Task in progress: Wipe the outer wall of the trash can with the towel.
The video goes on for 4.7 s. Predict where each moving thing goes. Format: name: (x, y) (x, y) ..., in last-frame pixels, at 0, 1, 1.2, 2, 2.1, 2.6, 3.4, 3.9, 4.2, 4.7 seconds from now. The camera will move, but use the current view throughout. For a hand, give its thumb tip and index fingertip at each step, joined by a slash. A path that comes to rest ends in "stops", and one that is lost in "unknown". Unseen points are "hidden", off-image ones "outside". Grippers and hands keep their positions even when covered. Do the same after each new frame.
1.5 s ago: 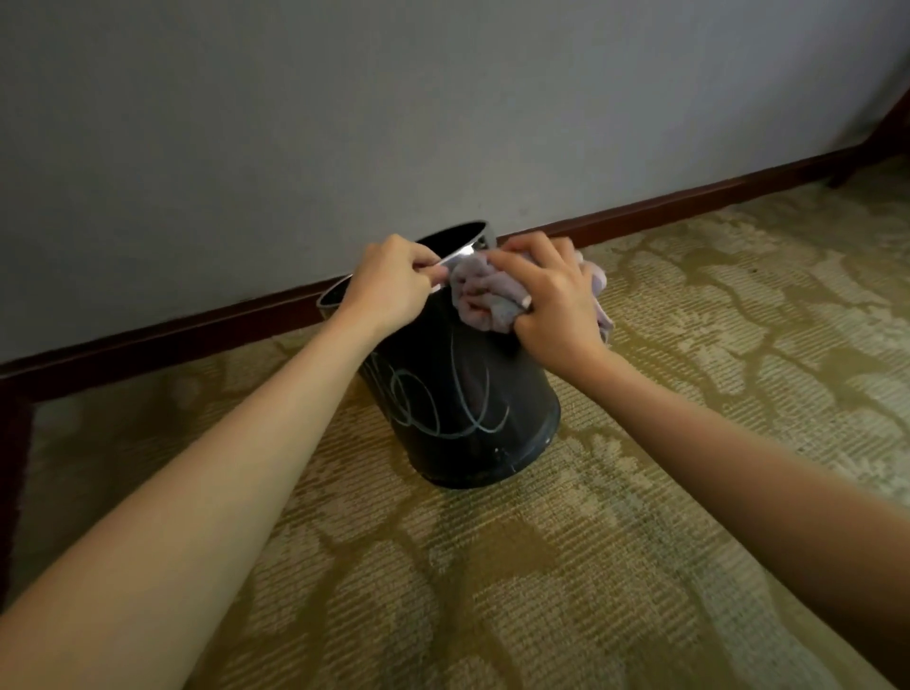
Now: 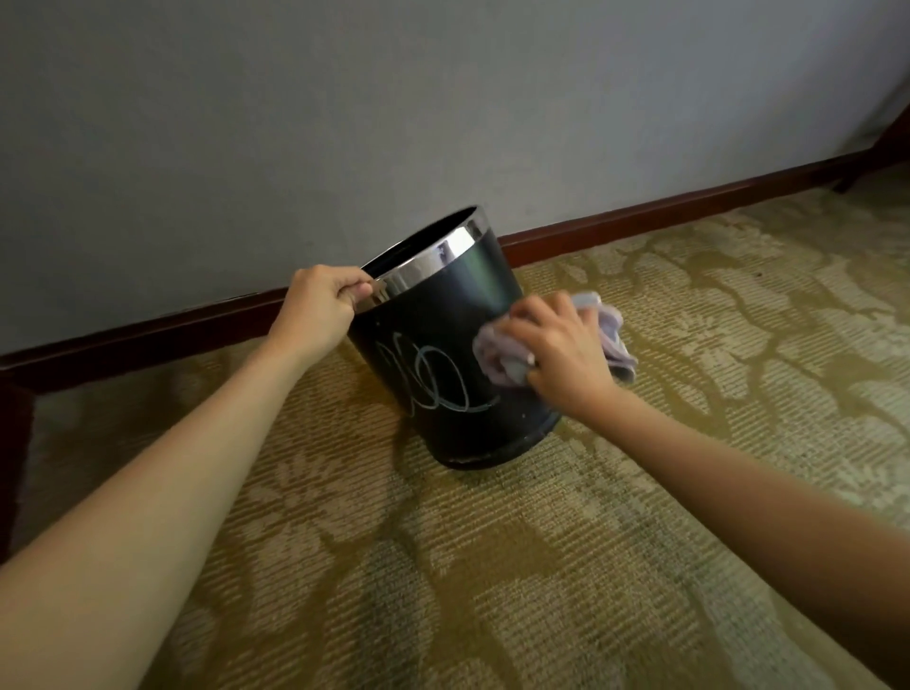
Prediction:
black trash can with silver rim: (452, 346) (470, 329) (472, 327) (467, 330) (468, 333) (467, 357) (468, 357) (469, 358) (465, 353) (479, 357)
light purple towel: (547, 344) (561, 338) (606, 405) (609, 406) (607, 406) (556, 323) (555, 298) (579, 370) (563, 337) (564, 316)
left hand: (364, 283)/(379, 294) (424, 266)/(432, 281) (414, 265)/(421, 280) (408, 275)/(411, 299) (418, 274)/(415, 299) (466, 244)/(462, 272) (398, 283)/(428, 287) (410, 277)/(437, 287) (402, 276)/(429, 285) (427, 280)/(446, 291)
right hand: (525, 359)/(503, 326) (544, 361)/(528, 329) (568, 432)/(561, 415) (567, 441)/(553, 419) (567, 434)/(549, 411) (563, 332)/(537, 290) (546, 304)/(525, 262) (560, 388)/(537, 356) (537, 369)/(519, 331) (553, 332)/(532, 292)

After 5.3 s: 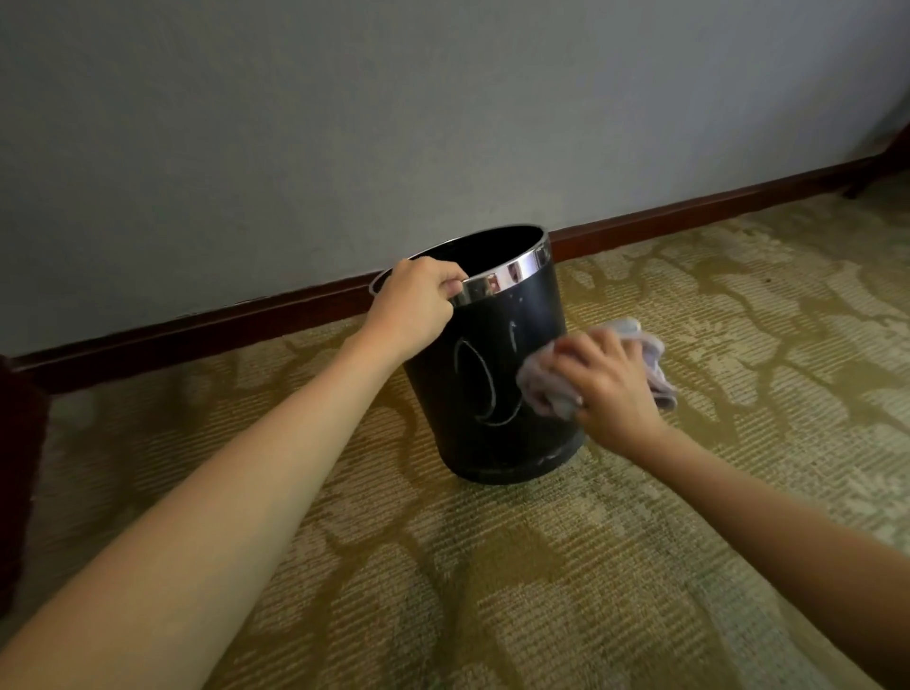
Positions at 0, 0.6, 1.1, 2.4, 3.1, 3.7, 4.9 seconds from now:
black trash can with silver rim: (488, 357) (483, 351) (471, 339) (466, 325) (459, 323) (466, 324) (444, 329)
light purple towel: (593, 370) (608, 397) (597, 401) (571, 393) (538, 363) (561, 394) (561, 366)
left hand: (449, 281)/(469, 293) (450, 278)/(459, 293) (413, 269)/(414, 288) (391, 303)/(413, 290) (382, 310)/(411, 311) (401, 313)/(425, 319) (333, 334)/(364, 331)
right hand: (568, 395)/(549, 357) (562, 425)/(545, 394) (542, 433)/(535, 413) (524, 421)/(502, 402) (532, 320)/(547, 303) (577, 343)/(603, 342) (563, 314)/(570, 307)

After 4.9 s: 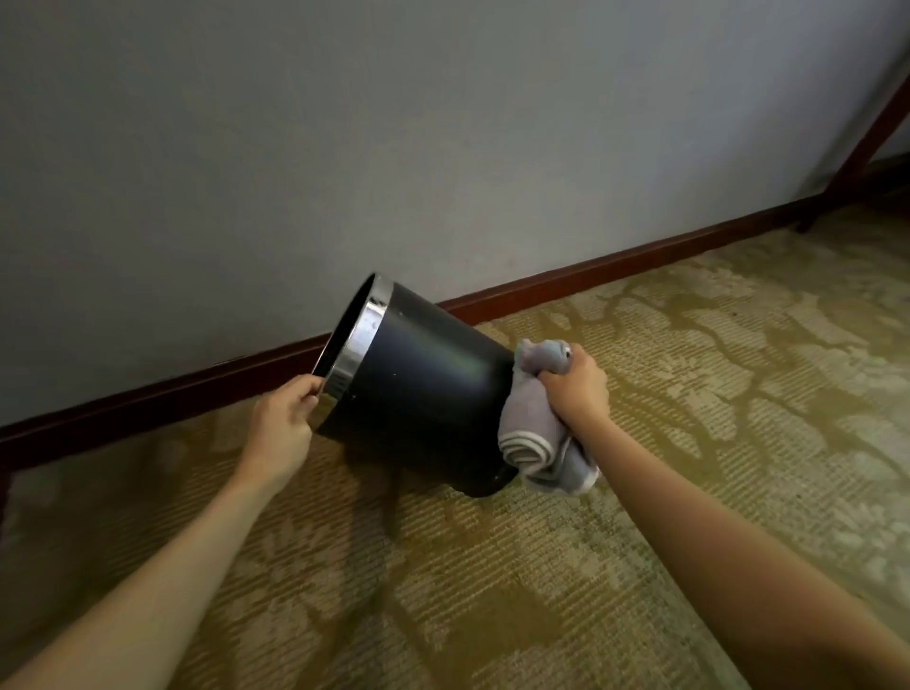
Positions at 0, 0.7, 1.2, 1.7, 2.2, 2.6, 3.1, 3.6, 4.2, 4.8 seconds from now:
black trash can with silver rim: (424, 387) (429, 391) (446, 406) (418, 421) (437, 432) (457, 440) (462, 446) (462, 458) (479, 481) (535, 521)
light purple towel: (542, 417) (539, 389) (567, 436) (541, 440) (480, 365) (550, 406) (593, 452) (570, 432) (602, 423) (665, 390)
left hand: (312, 398)/(343, 395) (315, 421)/(352, 403) (412, 370)/(425, 349) (369, 390)/(376, 379) (382, 404)/(388, 398) (396, 408)/(408, 407) (380, 402)/(390, 406) (353, 410)/(374, 417) (396, 430)/(420, 435) (539, 557)/(556, 565)
right hand: (539, 365)/(547, 358) (544, 343)/(549, 332) (571, 384)/(582, 375) (544, 387)/(554, 370) (473, 321)/(479, 300) (541, 356)/(549, 345) (564, 409)/(581, 405) (539, 386)/(552, 383) (581, 379)/(586, 370) (656, 364)/(646, 326)

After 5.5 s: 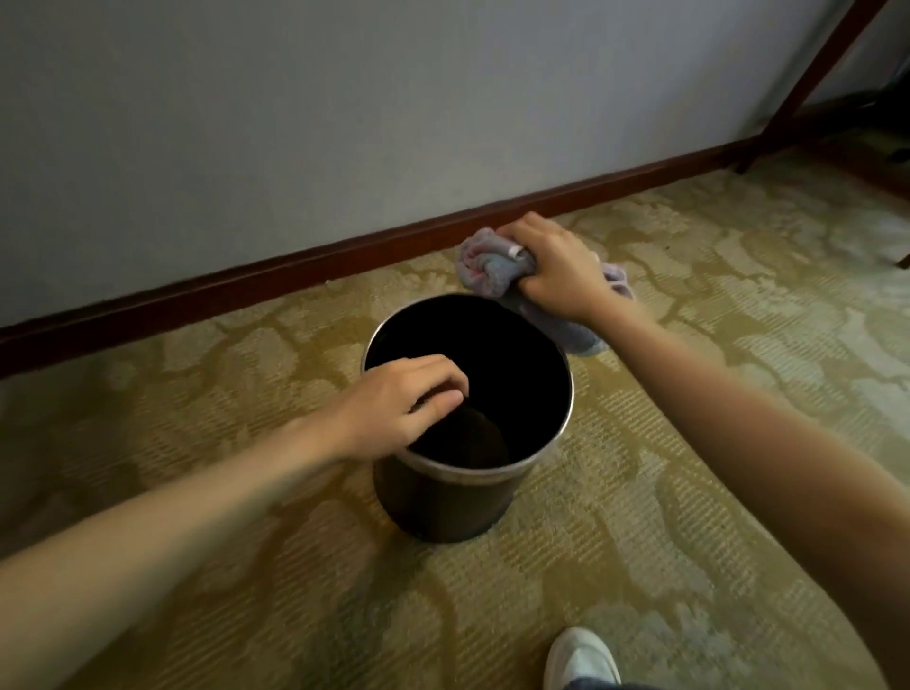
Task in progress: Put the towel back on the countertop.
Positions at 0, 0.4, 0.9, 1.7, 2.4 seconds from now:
light purple towel: (537, 287) (519, 126) hidden hidden hidden
left hand: (462, 389)/(467, 393) (420, 181)/(438, 186) unknown
right hand: (521, 275)/(498, 240) (504, 91)/(516, 52) unknown

